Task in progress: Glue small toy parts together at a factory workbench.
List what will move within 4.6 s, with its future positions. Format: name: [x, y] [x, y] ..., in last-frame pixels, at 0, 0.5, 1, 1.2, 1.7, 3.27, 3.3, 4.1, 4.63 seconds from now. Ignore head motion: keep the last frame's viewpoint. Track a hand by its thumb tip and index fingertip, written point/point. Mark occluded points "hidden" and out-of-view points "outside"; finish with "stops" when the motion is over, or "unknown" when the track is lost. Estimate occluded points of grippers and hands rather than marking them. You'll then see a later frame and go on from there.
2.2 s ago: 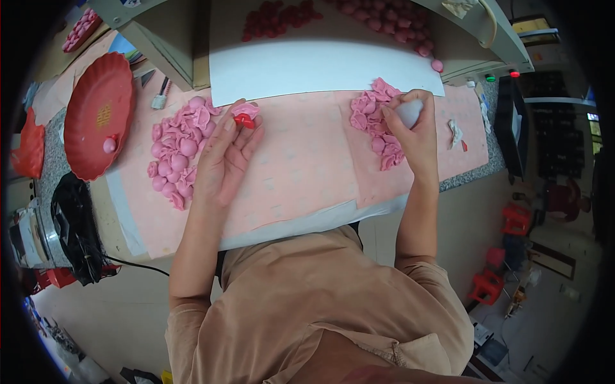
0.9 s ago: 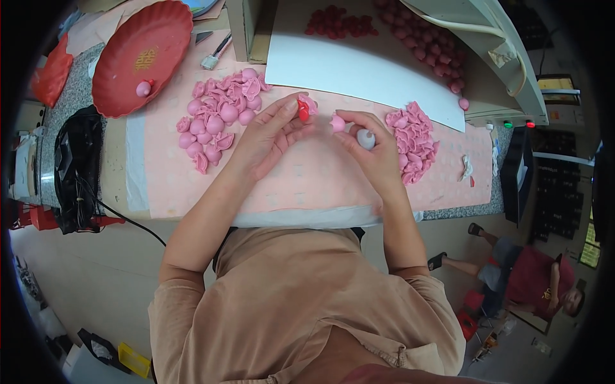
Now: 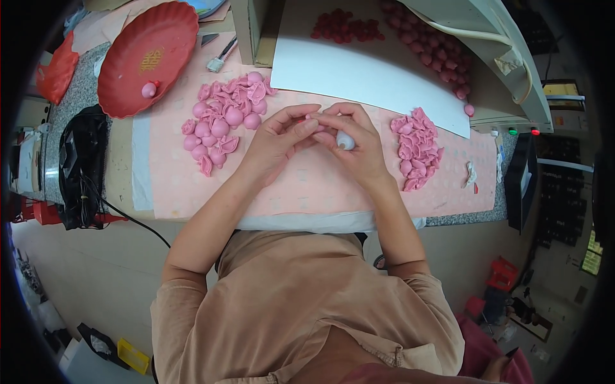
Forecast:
small glue bottle with needle tip: [345, 140] [345, 128] [338, 125] [339, 125] [334, 126] [351, 117] [351, 119] [343, 122] [343, 122]
pink toy shell with red base: [309, 117] hidden hidden hidden [290, 106] [309, 116] [309, 117] [307, 122] [307, 122]
pink dome-shaped toy half: [315, 117] [309, 111] [307, 115] [306, 116] [305, 109] [313, 104] [314, 106] [309, 113] [309, 113]
left hand: [308, 120]/[316, 107] [296, 120]/[302, 101] [288, 124]/[294, 104] [286, 125]/[292, 105] [294, 113]/[291, 93] [294, 112]/[300, 101] [295, 113]/[301, 101] [298, 120]/[300, 114] [298, 120]/[300, 114]
right hand: [322, 136]/[319, 111] [315, 124]/[314, 101] [323, 121]/[320, 105] [323, 121]/[321, 105] [308, 117]/[307, 99] [323, 116]/[316, 100] [323, 117]/[316, 101] [318, 121]/[310, 112] [318, 122]/[310, 113]

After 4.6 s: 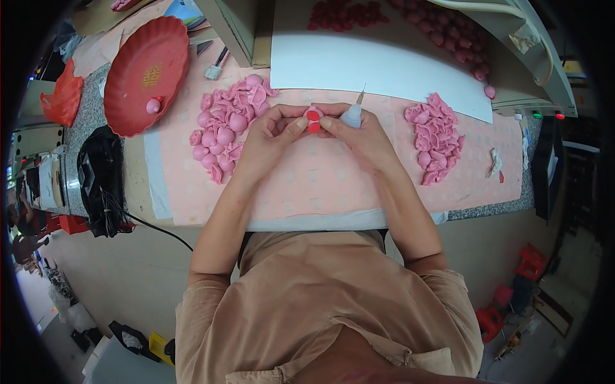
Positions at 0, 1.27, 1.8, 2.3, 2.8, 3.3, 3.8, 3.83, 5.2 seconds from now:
pink toy shell with red base: [313, 120] [306, 104] [310, 106] [311, 112] [311, 114] [308, 107] [307, 106] [307, 106] [301, 108]
pink dome-shaped toy half: [314, 110] [309, 115] [313, 114] [315, 122] [316, 123] [314, 117] [312, 117] [312, 117] [310, 111]
left hand: [303, 120]/[306, 113] [298, 109]/[302, 105] [303, 119]/[306, 110] [303, 122]/[305, 115] [304, 123]/[305, 117] [303, 115]/[304, 115] [303, 114]/[304, 99] stops

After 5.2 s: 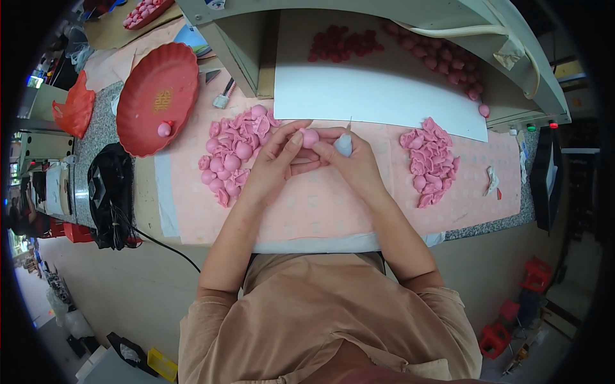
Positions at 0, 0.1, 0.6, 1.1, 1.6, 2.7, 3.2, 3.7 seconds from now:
small glue bottle with needle tip: [343, 145] [339, 150] [339, 148] [356, 149] [366, 159] [379, 173] [396, 59] hidden
pink toy shell with red base: [303, 135] [303, 136] [303, 139] [162, 119] [184, 96] stops
pink dome-shaped toy half: [310, 138] [311, 140] [313, 137] [166, 109] [180, 98] stops
left hand: [299, 138]/[307, 126] [301, 138]/[309, 125] [299, 147]/[299, 131] [166, 111]/[162, 107] outside [252, 132]/[254, 118] [252, 142]/[252, 132] [168, 268]/[128, 275]
right hand: [315, 147]/[315, 137] [313, 150]/[316, 131] [310, 154]/[312, 125] [329, 145]/[324, 119] [344, 152]/[336, 130] [359, 171]/[368, 157] [383, 63]/[384, 51] [404, 73]/[402, 65]

